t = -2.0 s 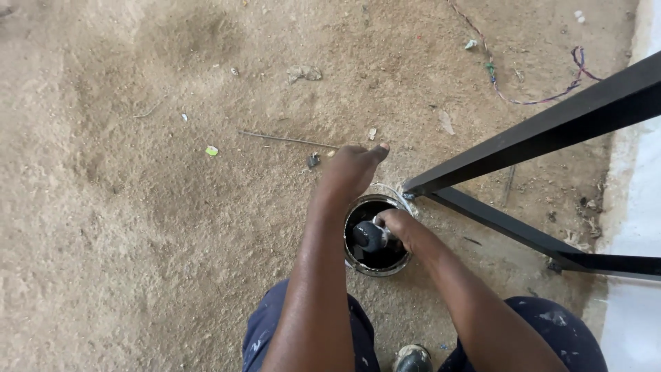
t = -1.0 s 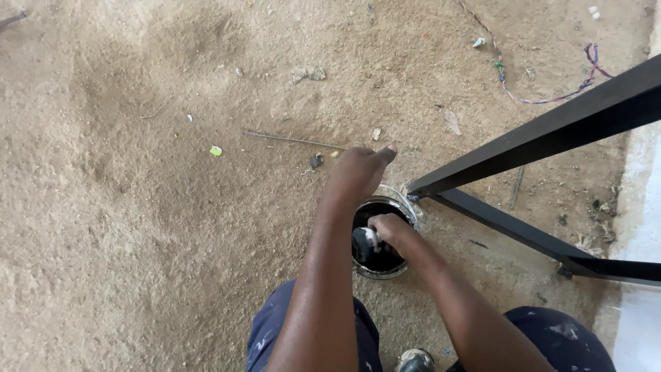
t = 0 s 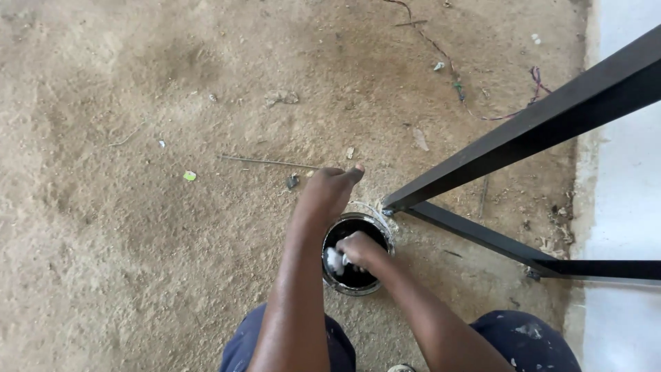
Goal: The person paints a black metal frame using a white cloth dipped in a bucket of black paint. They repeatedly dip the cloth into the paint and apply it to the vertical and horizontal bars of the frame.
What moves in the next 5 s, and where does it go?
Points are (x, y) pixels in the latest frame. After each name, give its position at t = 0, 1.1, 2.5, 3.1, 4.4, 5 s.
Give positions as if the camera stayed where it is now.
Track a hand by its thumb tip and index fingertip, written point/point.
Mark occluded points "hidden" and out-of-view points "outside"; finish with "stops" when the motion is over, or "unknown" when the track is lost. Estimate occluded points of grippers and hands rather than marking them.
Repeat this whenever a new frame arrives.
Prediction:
white cloth soaked in black paint: (338, 260) (637, 196) hidden outside hidden (498, 228)
left hand: (362, 173)/(358, 187) (468, 96)/(487, 90) unknown
right hand: (335, 250)/(339, 259) (649, 203)/(631, 172) unknown

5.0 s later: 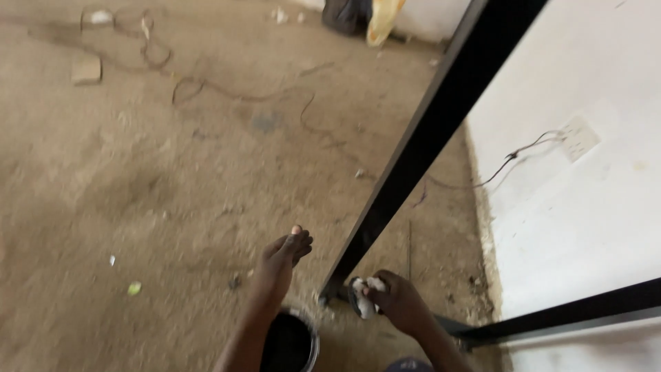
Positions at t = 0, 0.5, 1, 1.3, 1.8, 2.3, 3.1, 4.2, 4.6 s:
white cloth soaked in black paint: (365, 296) (293, 347) (289, 338) (289, 348) outside (273, 325) (275, 301) (201, 303) (204, 276)
purple paint bucket with white handle: (289, 342) (289, 342) (289, 342) (289, 342) (289, 342) (284, 341) (282, 351) (220, 284) (220, 284)
left hand: (294, 230)/(308, 233) (260, 276)/(262, 286) (241, 258)/(248, 274) (192, 317)/(210, 320) outside outside (205, 369)/(237, 367) (156, 338)/(184, 329) (190, 313)/(216, 314)
right hand: (363, 286)/(370, 295) (296, 341)/(295, 334) (284, 333)/(288, 327) (284, 342)/(290, 335) (279, 367)/outside (271, 328)/(277, 322) (272, 290)/(293, 284) (197, 296)/(215, 293) (200, 278)/(206, 276)

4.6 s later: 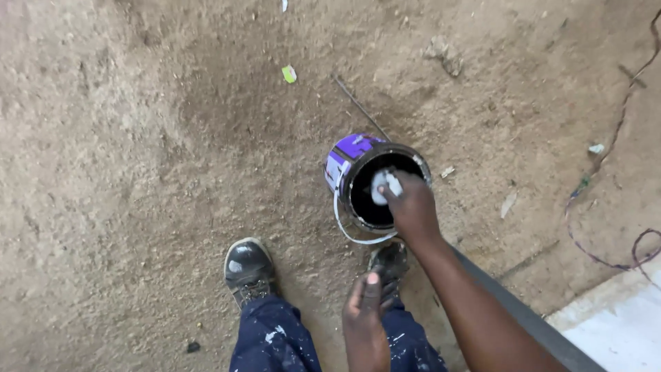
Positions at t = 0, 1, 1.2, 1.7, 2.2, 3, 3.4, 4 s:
white cloth soaked in black paint: (385, 186) (388, 199) (386, 201) (392, 221) (382, 217) (437, 231) (428, 230) (447, 250)
left hand: (370, 273)/(378, 268) (387, 278)/(393, 264) (386, 279)/(393, 265) (385, 282)/(391, 268) (382, 279)/(391, 270) (422, 290)/(425, 283) (427, 294)/(428, 286) (438, 286)/(440, 280)
right hand: (381, 187)/(386, 183) (396, 186)/(394, 186) (397, 188)/(391, 194) (384, 202)/(395, 205) (375, 204)/(373, 207) (437, 232)/(433, 230) (426, 232)/(425, 231) (452, 257)/(449, 254)

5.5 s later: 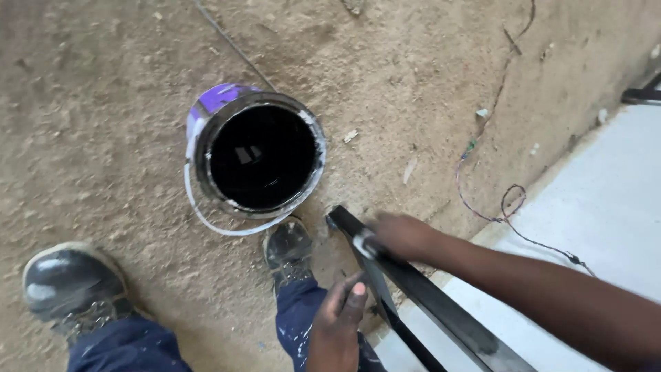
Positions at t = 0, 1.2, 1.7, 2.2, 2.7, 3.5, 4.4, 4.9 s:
white cloth soaked in black paint: (366, 243) (329, 212) (359, 240) (294, 181) (258, 147) (263, 173) (276, 192) (266, 211)
left hand: (360, 285)/(364, 274) (355, 301)/(357, 291) (338, 296)/(346, 293) (279, 273)/(290, 260) (260, 271)/(275, 255) (257, 275)/(274, 260) (261, 286)/(278, 270) (263, 291)/(278, 273)
right hand: (372, 244)/(372, 245) (334, 216)/(328, 209) (347, 240)/(349, 236) (288, 173)/(288, 165) (268, 157)/(272, 167) (273, 149)/(267, 165) (275, 165)/(280, 180) (259, 195)/(269, 189)

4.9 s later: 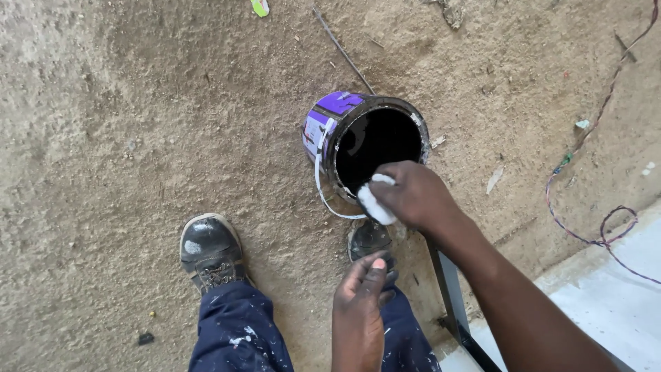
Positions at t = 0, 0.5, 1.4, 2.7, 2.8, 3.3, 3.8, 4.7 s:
white cloth soaked in black paint: (377, 199) (386, 183) (387, 215) (362, 145) (363, 142) (375, 158) (371, 185) (386, 190)
left hand: (381, 263)/(389, 253) (380, 261)/(390, 251) (381, 261)/(390, 253) (378, 256)/(387, 249) (378, 255)/(386, 250) (377, 258)/(385, 249) (375, 259)/(385, 250) (376, 235)/(393, 240)
right hand: (374, 185)/(379, 182) (396, 179)/(386, 182) (380, 207)/(380, 201) (372, 155)/(371, 166) (374, 154)/(374, 164) (384, 141)/(376, 149) (371, 168)/(370, 172) (378, 176)/(386, 188)

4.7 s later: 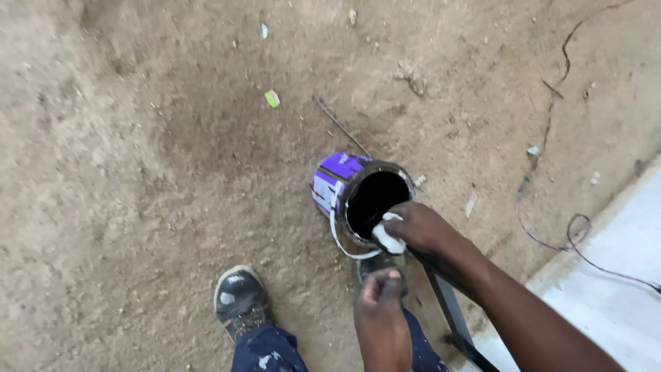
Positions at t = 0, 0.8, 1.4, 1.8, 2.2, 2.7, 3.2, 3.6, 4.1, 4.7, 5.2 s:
white cloth soaked in black paint: (388, 235) (365, 198) (380, 218) (380, 235) (389, 218) (374, 239) (400, 225) (376, 221) (393, 256) (405, 243) (379, 211)
left hand: (390, 273)/(402, 275) (405, 290)/(396, 277) (392, 288)/(390, 276) (390, 289)/(388, 277) (389, 288)/(388, 276) (389, 292)/(389, 279) (390, 285)/(392, 274) (388, 286)/(389, 274) (378, 283)/(380, 274) stops
right hand: (381, 225)/(387, 232) (375, 203)/(378, 206) (375, 212)/(376, 199) (370, 226)/(374, 226) (393, 202)/(391, 210) (375, 233)/(371, 224) (405, 213)/(401, 225) (377, 227)/(371, 209) (391, 239)/(389, 245) (409, 239)/(398, 240) (377, 212)/(374, 201)

